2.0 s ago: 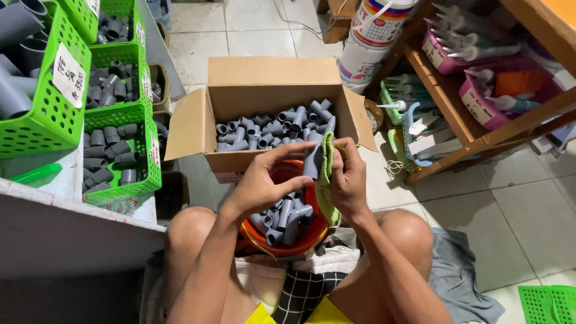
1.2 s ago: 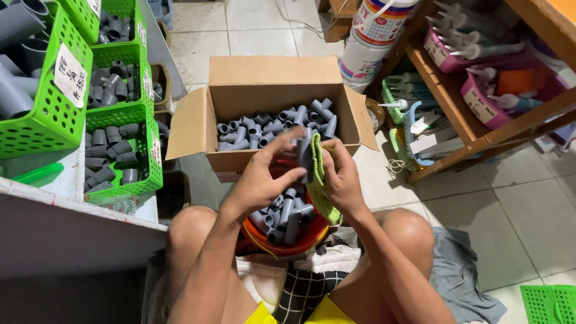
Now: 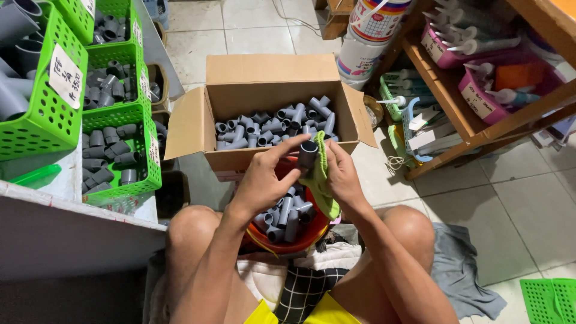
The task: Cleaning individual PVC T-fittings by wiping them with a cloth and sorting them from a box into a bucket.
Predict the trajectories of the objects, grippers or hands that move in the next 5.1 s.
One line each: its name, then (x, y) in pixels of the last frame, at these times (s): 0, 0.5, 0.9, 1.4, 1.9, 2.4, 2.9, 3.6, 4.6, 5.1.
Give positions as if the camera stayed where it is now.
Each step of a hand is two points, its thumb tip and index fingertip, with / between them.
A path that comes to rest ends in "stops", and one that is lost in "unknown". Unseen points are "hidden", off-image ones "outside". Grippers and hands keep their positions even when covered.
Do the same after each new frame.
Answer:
gray PVC T-fitting: (307, 155) (281, 137) (285, 156) (298, 154) (297, 155) (291, 144) (292, 149) (304, 147) (286, 150) (290, 148)
lime green cloth: (320, 178) (317, 172) (307, 170) (314, 181) (312, 182) (308, 171) (320, 164) (317, 175) (301, 164) (305, 168)
left hand: (297, 172)/(311, 134) (279, 146)/(275, 120) (292, 165)/(298, 146) (304, 156)/(301, 143) (306, 155)/(304, 145) (300, 149)/(294, 138) (300, 157)/(287, 130) (310, 158)/(299, 136) (286, 163)/(297, 143) (292, 150)/(295, 139)
right hand: (325, 144)/(317, 158) (315, 144)/(306, 141) (310, 153)/(299, 148) (322, 138)/(318, 156) (314, 137)/(311, 154) (296, 149)/(297, 132) (344, 135)/(325, 120) (327, 136)/(317, 152) (305, 148)/(302, 138) (312, 148)/(313, 155)

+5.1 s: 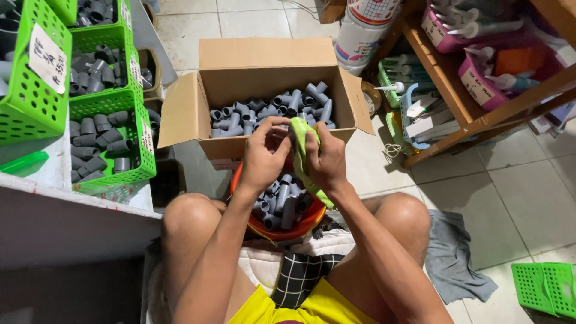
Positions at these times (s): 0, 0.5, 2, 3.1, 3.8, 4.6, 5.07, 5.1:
gray PVC T-fitting: (287, 134) (272, 145) (293, 146) (296, 152) (296, 144) (277, 137) (285, 144) (284, 143)
lime green cloth: (302, 155) (286, 154) (300, 176) (300, 179) (303, 176) (296, 163) (292, 170) (292, 169)
left hand: (289, 136)/(291, 124) (274, 121)/(274, 129) (279, 155)/(297, 128) (307, 150)/(282, 165) (305, 153)/(279, 163) (288, 143)/(280, 124) (292, 152)/(292, 135) (290, 150)/(290, 135)
right hand: (309, 134)/(310, 141) (287, 157)/(285, 135) (303, 163)/(301, 152) (307, 169)/(303, 154) (308, 167)/(306, 150) (298, 154)/(286, 131) (293, 166)/(294, 148) (295, 166)/(297, 148)

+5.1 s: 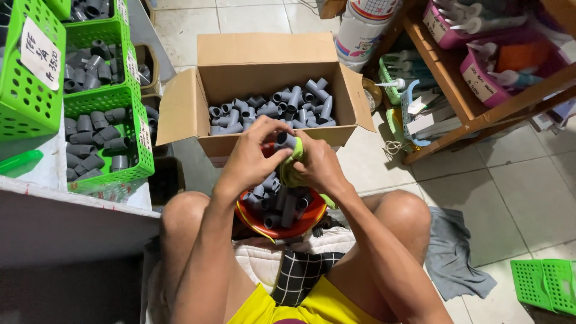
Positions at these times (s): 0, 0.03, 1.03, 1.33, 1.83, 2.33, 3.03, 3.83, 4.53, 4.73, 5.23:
gray PVC T-fitting: (285, 140) (284, 139) (292, 146) (287, 147) (292, 134) (277, 122) (279, 137) (298, 138) (300, 136) (308, 130) (304, 129)
lime green cloth: (292, 167) (292, 166) (293, 166) (294, 164) (294, 162) (292, 159) (298, 151) (315, 154) stops
left hand: (292, 149)/(293, 131) (291, 147)/(291, 131) (281, 134)/(275, 136) (285, 137)/(276, 129) (289, 142)/(289, 131) (282, 129)/(278, 117) (286, 144)/(295, 128) (287, 131)/(290, 150) (295, 127)/(295, 149) (301, 142)/(301, 130) (297, 134)/(293, 142)
right hand: (293, 162)/(294, 145) (296, 163)/(297, 144) (297, 160)/(298, 143) (299, 161)/(299, 142) (302, 160)/(301, 142) (297, 158)/(297, 142) (304, 143)/(299, 131) (320, 137)/(316, 140) (319, 135)/(318, 140) (332, 124)/(320, 135) (323, 131)/(320, 137)

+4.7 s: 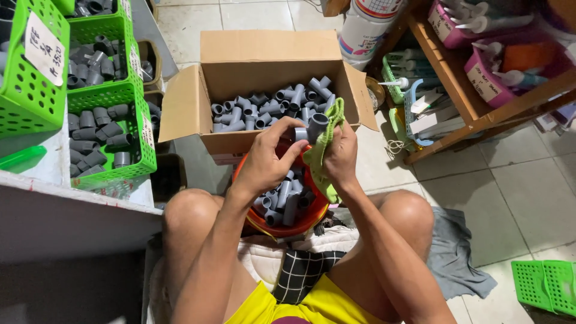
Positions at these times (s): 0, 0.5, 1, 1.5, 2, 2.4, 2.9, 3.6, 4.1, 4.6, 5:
gray PVC T-fitting: (311, 130) (307, 129) (312, 133) (294, 123) (296, 126) (274, 123) (275, 121) (277, 122) (274, 124) (284, 120) (284, 118)
lime green cloth: (320, 155) (320, 152) (317, 158) (313, 152) (308, 152) (317, 157) (308, 159) (307, 163) (295, 156) (311, 167) (309, 167)
left hand: (305, 142)/(305, 130) (300, 134)/(296, 142) (304, 139)/(310, 132) (284, 119)/(277, 109) (300, 131)/(291, 112) (274, 122)/(272, 103) (273, 122)/(270, 98) (277, 124)/(278, 99) (275, 127)/(273, 104) (290, 127)/(285, 125) (287, 125)/(284, 105)
right hand: (336, 124)/(323, 135) (327, 131)/(323, 137) (327, 126)/(311, 135) (320, 128)/(307, 125) (317, 131)/(306, 138) (327, 127)/(324, 131) (310, 136)/(303, 124) (301, 135)/(302, 120) (286, 148)/(285, 131) (298, 140)/(291, 128) (303, 136)/(300, 126)

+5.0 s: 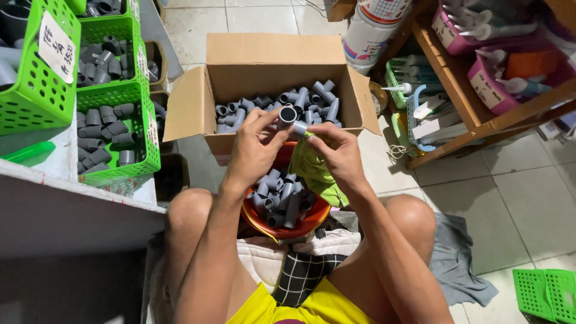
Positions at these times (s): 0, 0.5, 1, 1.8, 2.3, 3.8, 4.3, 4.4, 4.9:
gray PVC T-fitting: (289, 121) (287, 121) (296, 123) (265, 104) (285, 113) (295, 132) (261, 119) (258, 109) (288, 116)
lime green cloth: (312, 169) (303, 156) (313, 163) (324, 155) (316, 165) (323, 169) (324, 159) (325, 156) (319, 163)
left hand: (292, 127)/(289, 108) (289, 127)/(285, 109) (286, 118)/(293, 110) (266, 116)/(246, 96) (287, 123)/(270, 102) (295, 149)/(296, 121) (269, 128)/(258, 113) (266, 115)/(247, 106) (287, 119)/(274, 113)
right hand: (307, 139)/(304, 128) (293, 144)/(301, 124) (307, 137)/(305, 122) (320, 125)/(321, 111) (309, 134)/(306, 123) (306, 140)/(301, 129) (316, 130)/(312, 121) (322, 126)/(320, 117) (313, 133)/(313, 120)

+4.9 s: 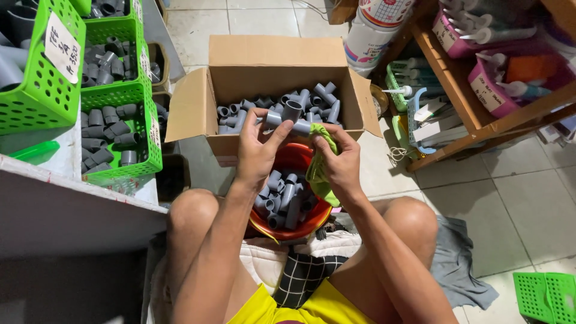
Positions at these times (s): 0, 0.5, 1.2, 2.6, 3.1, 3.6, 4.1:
gray PVC T-fitting: (289, 119) (288, 119) (293, 127) (289, 124) (288, 123) (289, 127) (290, 132)
left hand: (288, 121)/(275, 116) (291, 121)/(281, 116) (274, 108)/(294, 115) (291, 130)/(286, 117) (289, 127)/(284, 117) (292, 129)/(290, 117) (275, 114)/(293, 124)
right hand: (314, 136)/(313, 123) (305, 140)/(305, 129) (307, 141)/(302, 137) (312, 138)/(312, 127) (313, 135)/(309, 127) (296, 152)/(293, 133) (306, 145)/(299, 141)

